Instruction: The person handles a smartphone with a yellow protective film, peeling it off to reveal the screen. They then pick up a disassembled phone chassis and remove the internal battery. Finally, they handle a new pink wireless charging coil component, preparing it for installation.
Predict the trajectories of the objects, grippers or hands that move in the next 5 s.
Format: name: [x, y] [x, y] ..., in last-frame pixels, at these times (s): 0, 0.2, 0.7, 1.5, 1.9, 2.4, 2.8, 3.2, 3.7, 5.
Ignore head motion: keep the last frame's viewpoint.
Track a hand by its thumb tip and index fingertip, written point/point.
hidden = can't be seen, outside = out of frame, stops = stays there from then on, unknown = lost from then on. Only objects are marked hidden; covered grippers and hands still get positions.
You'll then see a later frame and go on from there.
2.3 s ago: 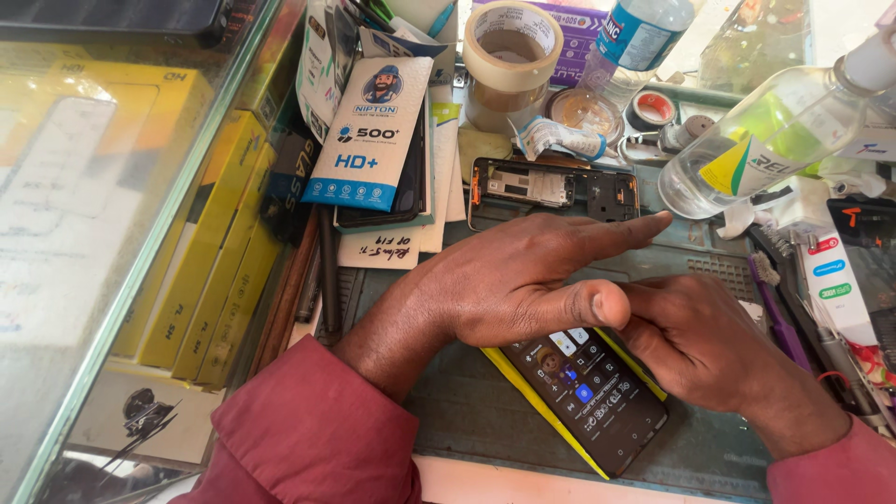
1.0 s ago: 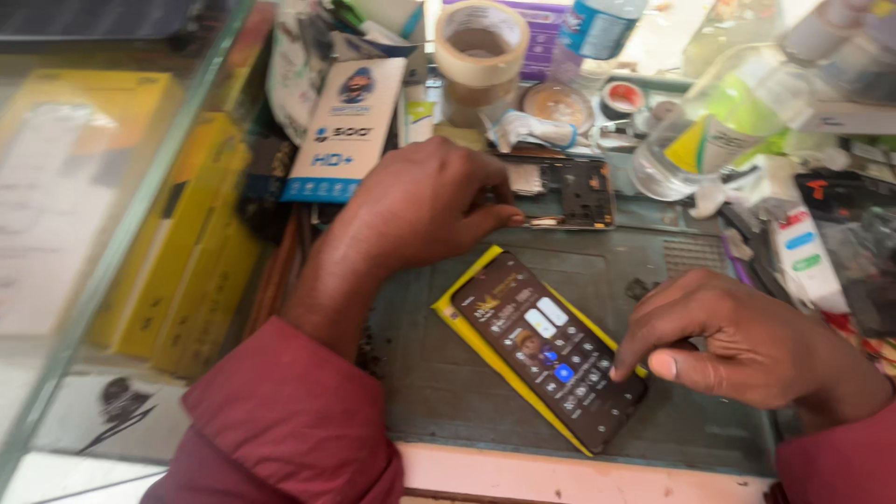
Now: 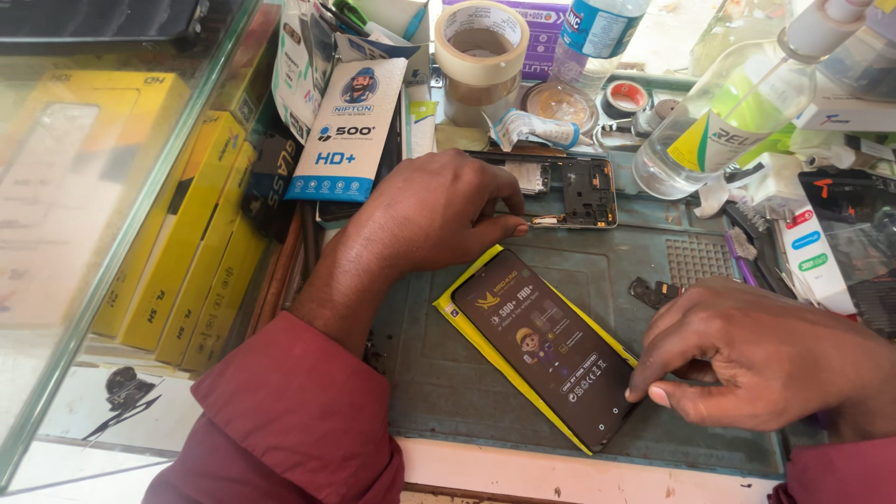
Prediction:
left hand: [517, 230]/[510, 213] [516, 230]/[509, 212] [512, 226]/[504, 212] [510, 223]/[504, 210] [488, 217]/[478, 201] [468, 236]/[459, 222] [463, 258]/[456, 251] [465, 264]/[457, 257] [470, 262]/[461, 258] [487, 274]/[474, 263]
right hand: [673, 404]/[644, 399] [672, 403]/[652, 402] [651, 417]/[613, 413] [660, 382]/[641, 377] [646, 355]/[616, 337] [634, 334]/[605, 314] [621, 342]/[598, 309] [633, 433]/[584, 289] [636, 441]/[578, 305] [626, 446]/[562, 288]

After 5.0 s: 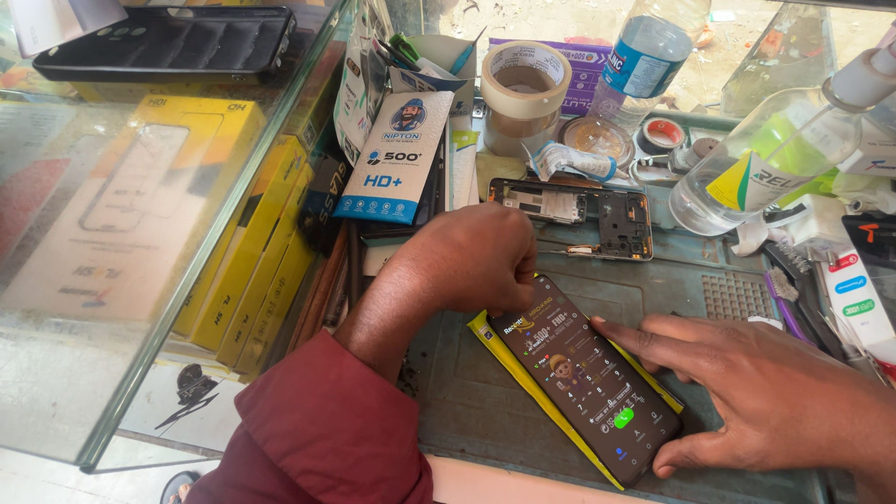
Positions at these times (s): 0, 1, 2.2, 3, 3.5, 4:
left hand: [521, 295]/[509, 285] [612, 393]/[611, 377] [630, 393]/[636, 372] [626, 379]/[629, 361] [628, 387]/[632, 366] [631, 397]/[631, 387]
right hand: [656, 473]/[593, 313] [669, 464]/[635, 364] [670, 470]/[637, 375] [667, 474]/[634, 371] [764, 490]/[679, 411] [724, 460]/[666, 455]

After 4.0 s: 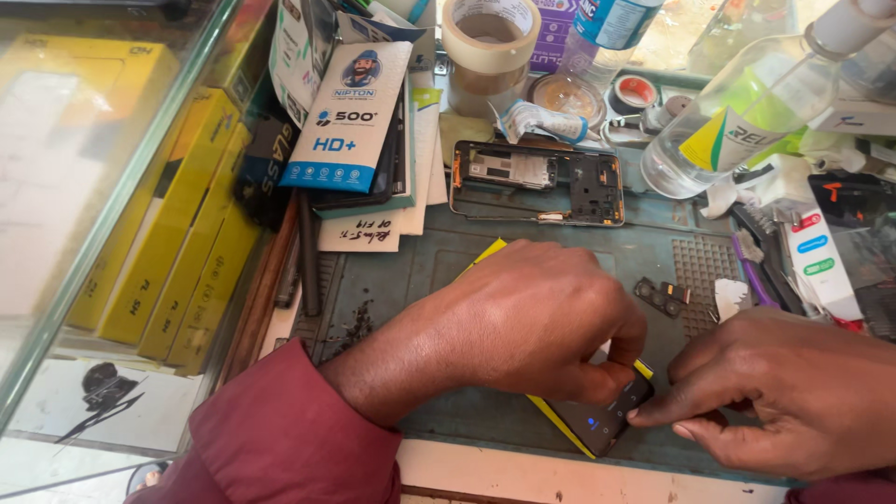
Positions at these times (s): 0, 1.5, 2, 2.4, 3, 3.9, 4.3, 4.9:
left hand: [610, 379]/[610, 368] [623, 371]/[623, 347] [621, 376]/[626, 351] [624, 376]/[624, 355] [620, 354]/[617, 334] [612, 352]/[610, 334] [603, 351]/[606, 331] [611, 347]/[608, 328]
right hand: [699, 434]/[642, 432] [684, 442]/[628, 442] [698, 415]/[658, 414] [696, 404]/[677, 399] [692, 417]/[647, 415] [625, 405]/[625, 392] [618, 405]/[622, 395] [634, 390]/[644, 379]

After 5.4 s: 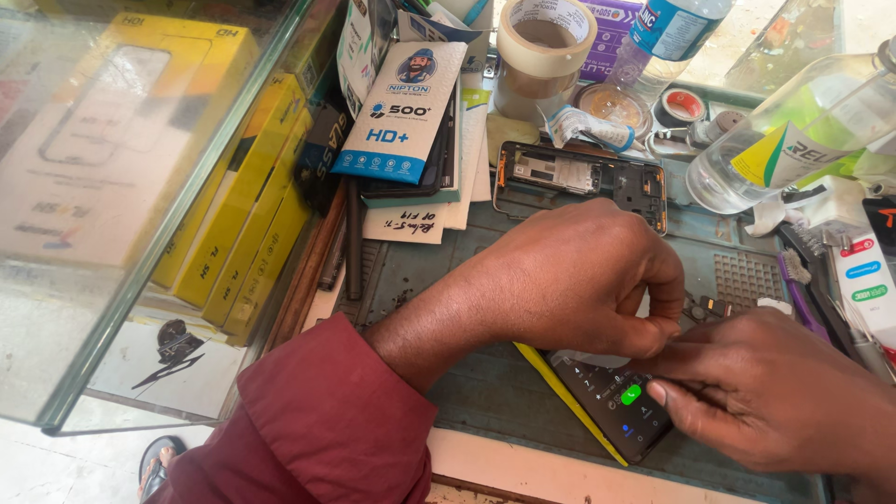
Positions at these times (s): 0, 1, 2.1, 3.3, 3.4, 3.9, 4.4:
left hand: [653, 338]/[650, 322] [650, 345]/[651, 326] [647, 336]/[642, 317] [556, 267]/[542, 259] [547, 263]/[536, 255] [541, 262]/[527, 252] [539, 259]/[525, 250]
right hand: [666, 400]/[653, 388] [670, 393]/[666, 383] [682, 380]/[657, 361] [656, 422]/[621, 398] [653, 426]/[619, 404] [677, 399]/[644, 376] [703, 386]/[674, 375]

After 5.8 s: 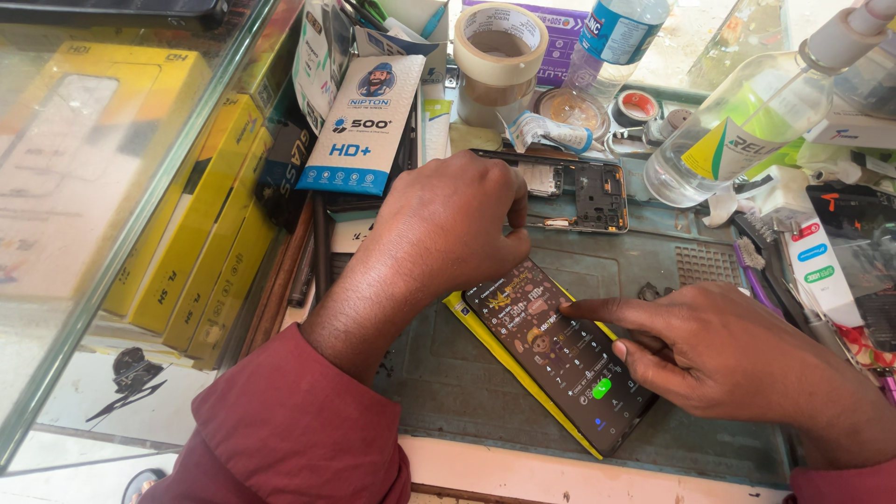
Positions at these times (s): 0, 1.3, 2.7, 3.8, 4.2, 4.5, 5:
left hand: [512, 233]/[501, 230] [490, 251]/[499, 220] [470, 253]/[486, 244] [466, 258]/[481, 251] stops
right hand: [625, 354]/[562, 304] [684, 418]/[653, 411] [661, 419]/[624, 412] [642, 433]/[605, 422] [639, 430]/[603, 423] [645, 431]/[604, 423] [629, 371]/[595, 344]

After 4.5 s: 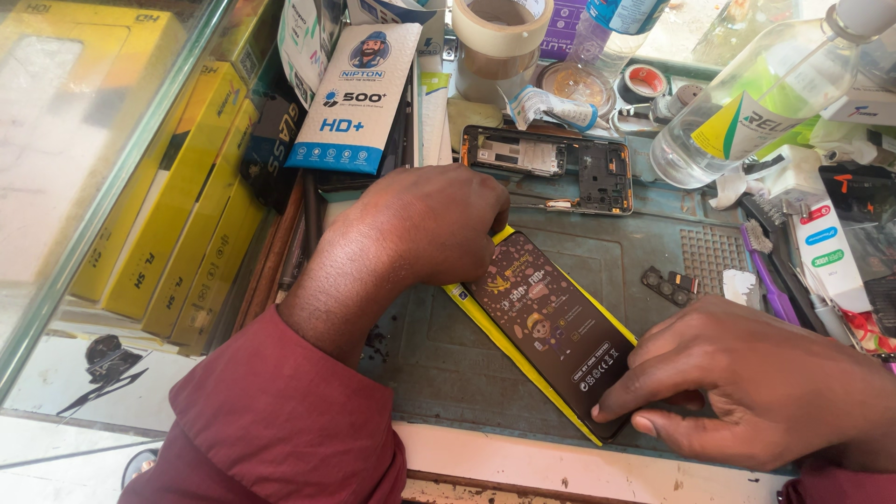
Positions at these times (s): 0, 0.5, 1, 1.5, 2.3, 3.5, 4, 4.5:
black smartphone with printed screen film: [554, 333] [554, 333] [554, 333] [554, 333] [563, 334] [592, 329] [632, 285] [645, 308]
yellow packaging card: [517, 361] [517, 361] [517, 361] [517, 361] [524, 370] [542, 362] [554, 268] [712, 261]
left hand: [467, 254]/[482, 237] [469, 248]/[484, 238] [468, 252]/[484, 238] [475, 248]/[490, 236] [481, 335]/[529, 243] [502, 319]/[529, 206] [678, 395]/[518, 240] [766, 445]/[551, 262]
right hand: [654, 426]/[611, 416] [636, 362]/[601, 333] [640, 379]/[594, 352] [622, 355]/[618, 324] [568, 351]/[591, 298] [596, 345]/[591, 272] [643, 311]/[650, 210] [647, 339]/[635, 241]

